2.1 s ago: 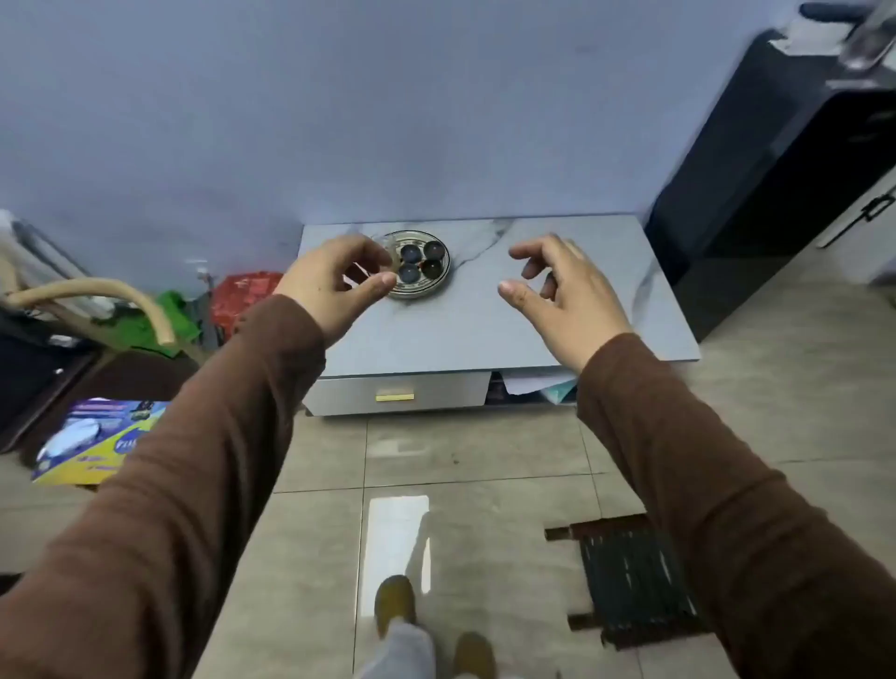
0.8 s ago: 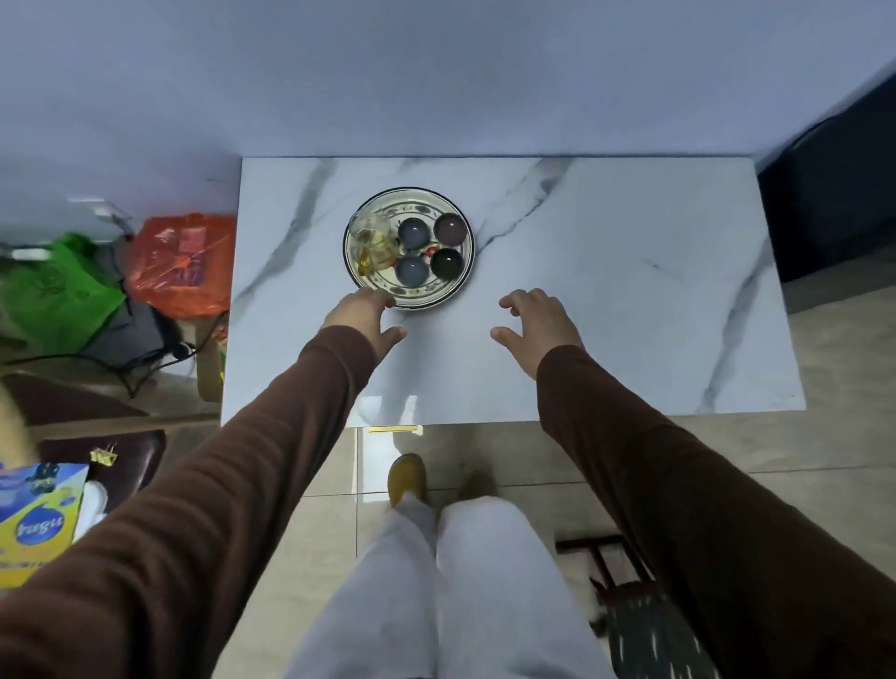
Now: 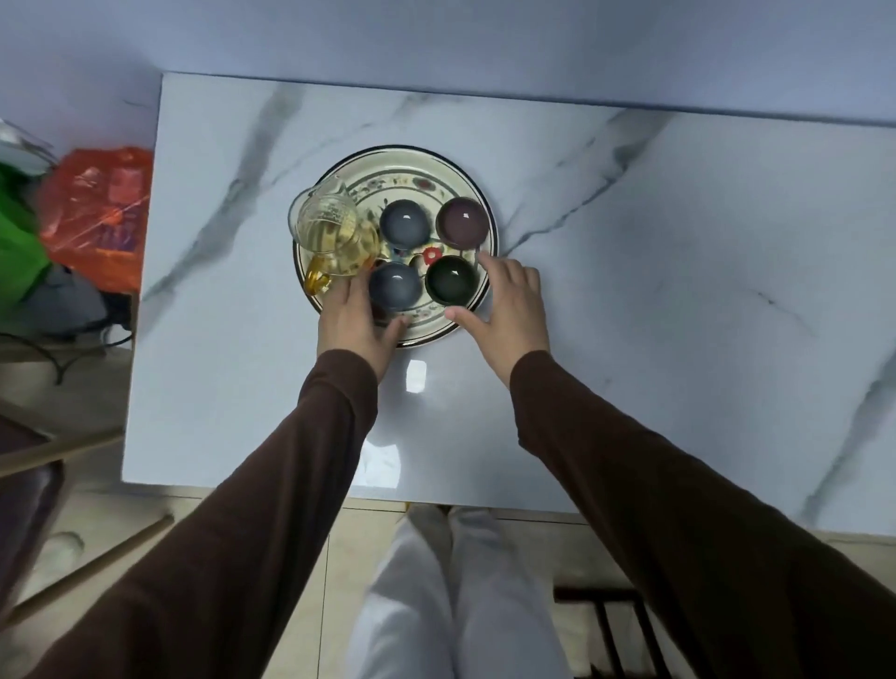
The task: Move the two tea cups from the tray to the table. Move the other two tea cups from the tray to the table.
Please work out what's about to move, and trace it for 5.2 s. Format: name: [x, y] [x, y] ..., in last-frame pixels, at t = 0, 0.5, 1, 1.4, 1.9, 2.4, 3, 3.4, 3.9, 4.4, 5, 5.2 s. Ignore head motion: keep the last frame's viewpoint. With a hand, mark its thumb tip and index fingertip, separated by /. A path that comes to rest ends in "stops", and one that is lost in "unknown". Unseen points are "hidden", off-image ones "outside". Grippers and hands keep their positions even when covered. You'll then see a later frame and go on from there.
blue-gray tea cup: [395, 287] [395, 286] [486, 300] [697, 350] [805, 348] [836, 321] [836, 307] stops
dark green tea cup: [451, 280] [448, 280] [563, 305] [794, 372] outside outside [891, 304] stops
left hand: [404, 316]/[367, 267] [414, 306]/[374, 265] [502, 329]/[468, 274] [716, 387]/[685, 329] [820, 379]/[798, 327] [852, 350]/[825, 306] [853, 334]/[827, 288] [848, 333]/[824, 285] [836, 369]/[813, 316] [646, 419]/[627, 374] [473, 346]/[452, 303] [439, 322]/[415, 268]
right hand: [448, 305]/[481, 256] [431, 302]/[462, 253] [538, 329]/[585, 286] [771, 397]/[822, 355] [886, 378]/outside outside [883, 322]/outside [877, 324]/outside outside [758, 410]/[769, 369] [561, 339]/[571, 301] [510, 315]/[527, 280]

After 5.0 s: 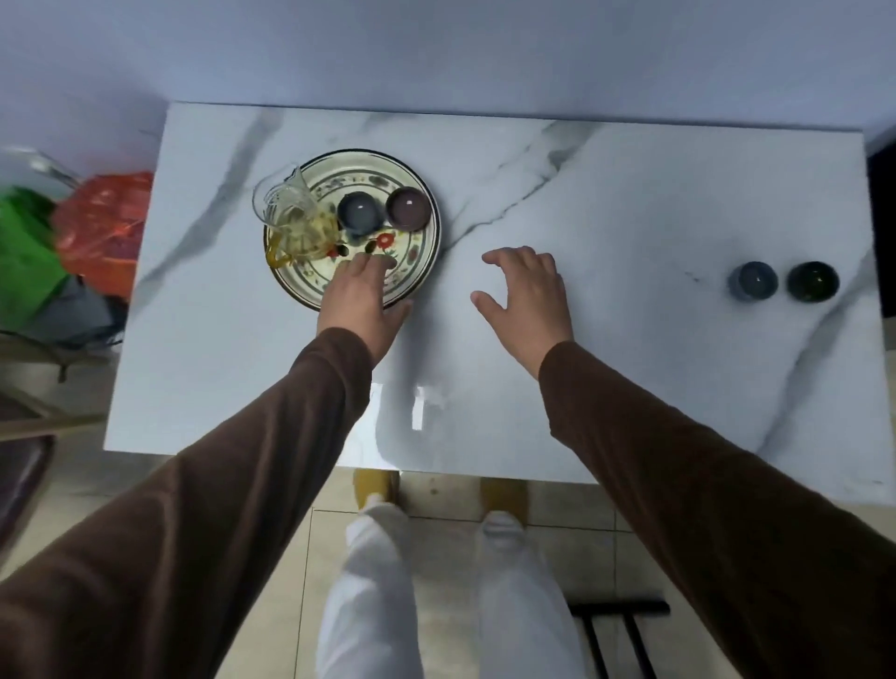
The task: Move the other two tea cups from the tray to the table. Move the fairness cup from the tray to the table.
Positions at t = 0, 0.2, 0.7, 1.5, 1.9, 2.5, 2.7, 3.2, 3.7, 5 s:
blue-gray tea cup: [360, 213] [360, 213] [360, 213] [370, 214] [374, 224] [517, 291] [590, 319] [699, 337] [752, 349] [751, 339]
reddish-brown tea cup: [409, 209] [409, 209] [409, 209] [408, 209] [414, 214] [593, 293] [673, 325] [783, 341] [834, 340] [812, 333]
left hand: [406, 301]/[389, 266] [381, 286]/[361, 241] [383, 245]/[336, 197] [381, 230]/[347, 193] [388, 238]/[355, 199] [536, 318]/[513, 266] [608, 348]/[592, 296] [716, 365]/[707, 312] [773, 373]/[758, 329] [759, 372]/[744, 322]
right hand: [479, 291]/[489, 261] [439, 276]/[455, 248] [402, 242]/[431, 205] [400, 236]/[420, 185] [398, 239]/[424, 196] [567, 318]/[608, 275] [649, 349]/[688, 309] [759, 358]/[800, 324] [818, 360]/[846, 325] [830, 339]/[855, 304]

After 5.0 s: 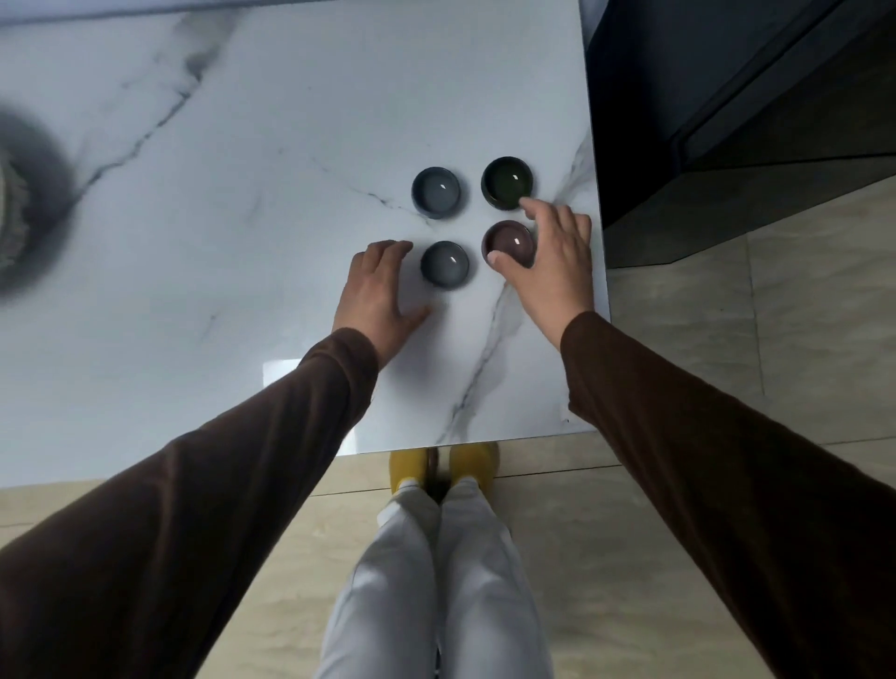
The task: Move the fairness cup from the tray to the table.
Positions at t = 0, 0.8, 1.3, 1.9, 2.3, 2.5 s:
left hand: [427, 305]/[406, 246] outside outside outside outside outside
right hand: [493, 252]/[523, 204] outside/[22, 262] outside outside outside outside

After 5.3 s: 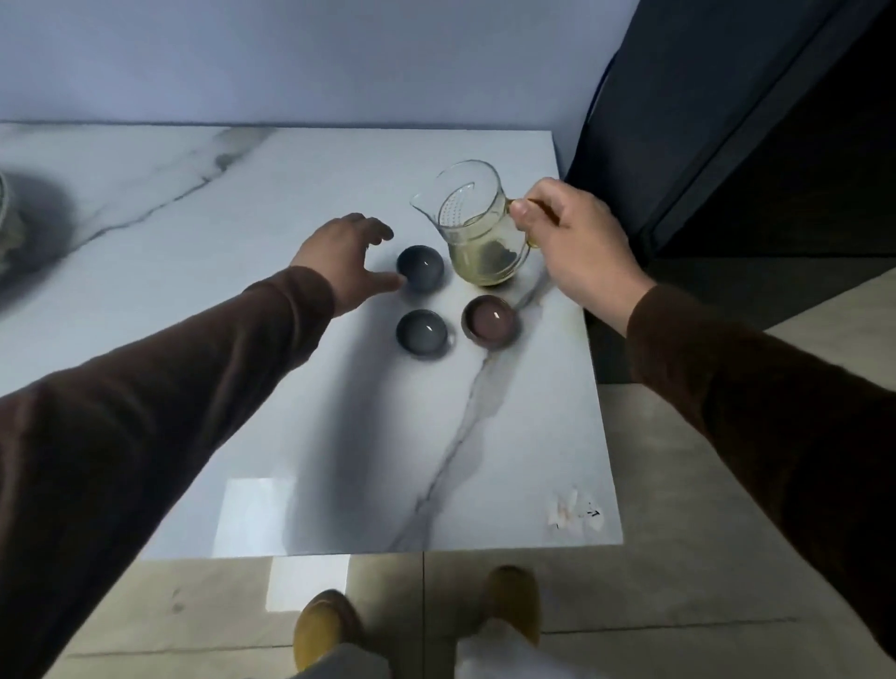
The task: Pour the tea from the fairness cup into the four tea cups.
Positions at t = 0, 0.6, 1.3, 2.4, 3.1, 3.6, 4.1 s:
glass fairness cup with yellow handle: [477, 227] [473, 246] [483, 250] [467, 240] [465, 238] [466, 235] [474, 239]
left hand: [403, 282]/[388, 239] [415, 291]/[404, 239] [428, 290]/[410, 241] stops
right hand: [514, 201]/[525, 225] [499, 198]/[510, 217] [486, 198]/[506, 207] [443, 196]/[468, 198] [438, 193]/[463, 194] [436, 192]/[458, 193] [461, 191]/[484, 195]

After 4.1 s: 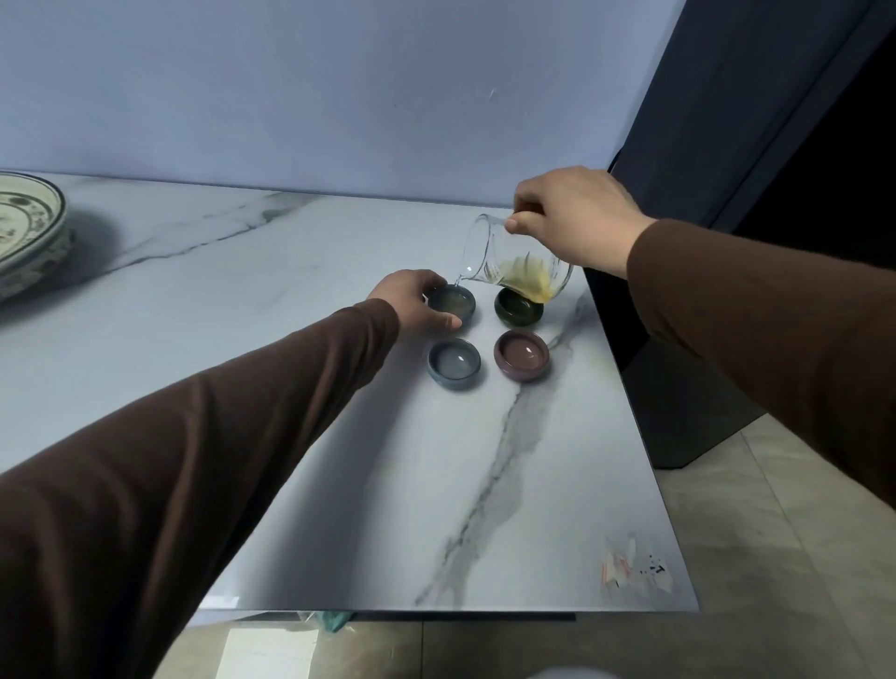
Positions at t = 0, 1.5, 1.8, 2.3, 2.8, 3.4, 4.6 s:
glass fairness cup with yellow handle: [515, 262] [520, 324] [517, 321] [514, 310] [513, 305] [554, 319] [589, 272]
left hand: [459, 323]/[444, 285] [465, 383]/[451, 342] [466, 380]/[456, 342] [467, 380]/[453, 339] [468, 376]/[453, 334] [471, 377]/[456, 327] [517, 320]/[513, 292]
right hand: [507, 215]/[527, 221] [497, 279]/[524, 280] [489, 278]/[514, 277] [483, 268]/[506, 266] [483, 261]/[508, 260] [565, 265]/[579, 284] [582, 224]/[600, 232]

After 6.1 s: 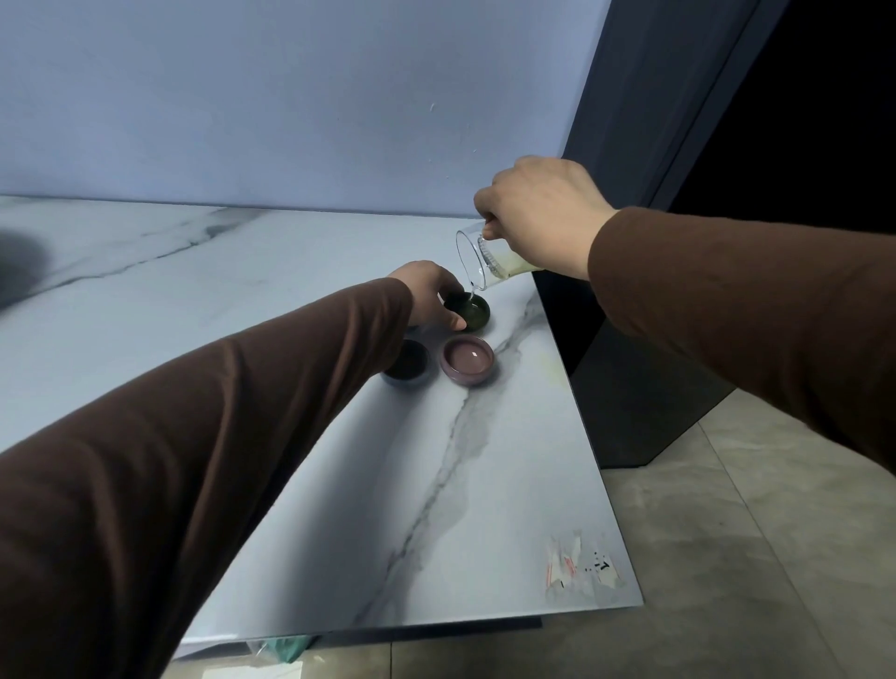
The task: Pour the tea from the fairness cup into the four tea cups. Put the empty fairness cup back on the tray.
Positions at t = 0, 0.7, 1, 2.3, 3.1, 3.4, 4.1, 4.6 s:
glass fairness cup with yellow handle: [497, 256] [538, 281] [549, 301] [491, 321] [482, 309] [482, 312] [550, 344] [483, 308]
left hand: [465, 325]/[460, 299] [462, 310]/[456, 267] [461, 344]/[450, 302] [473, 378]/[464, 344] [472, 381]/[458, 343] [472, 380]/[454, 346] [472, 381]/[455, 342] [396, 365]/[386, 335]
right hand: [491, 210]/[502, 214] [551, 233]/[562, 252] [563, 248]/[574, 268] [480, 276]/[495, 274] [500, 263]/[498, 279] [504, 263]/[499, 278] [569, 291]/[584, 321] [529, 257]/[533, 286]

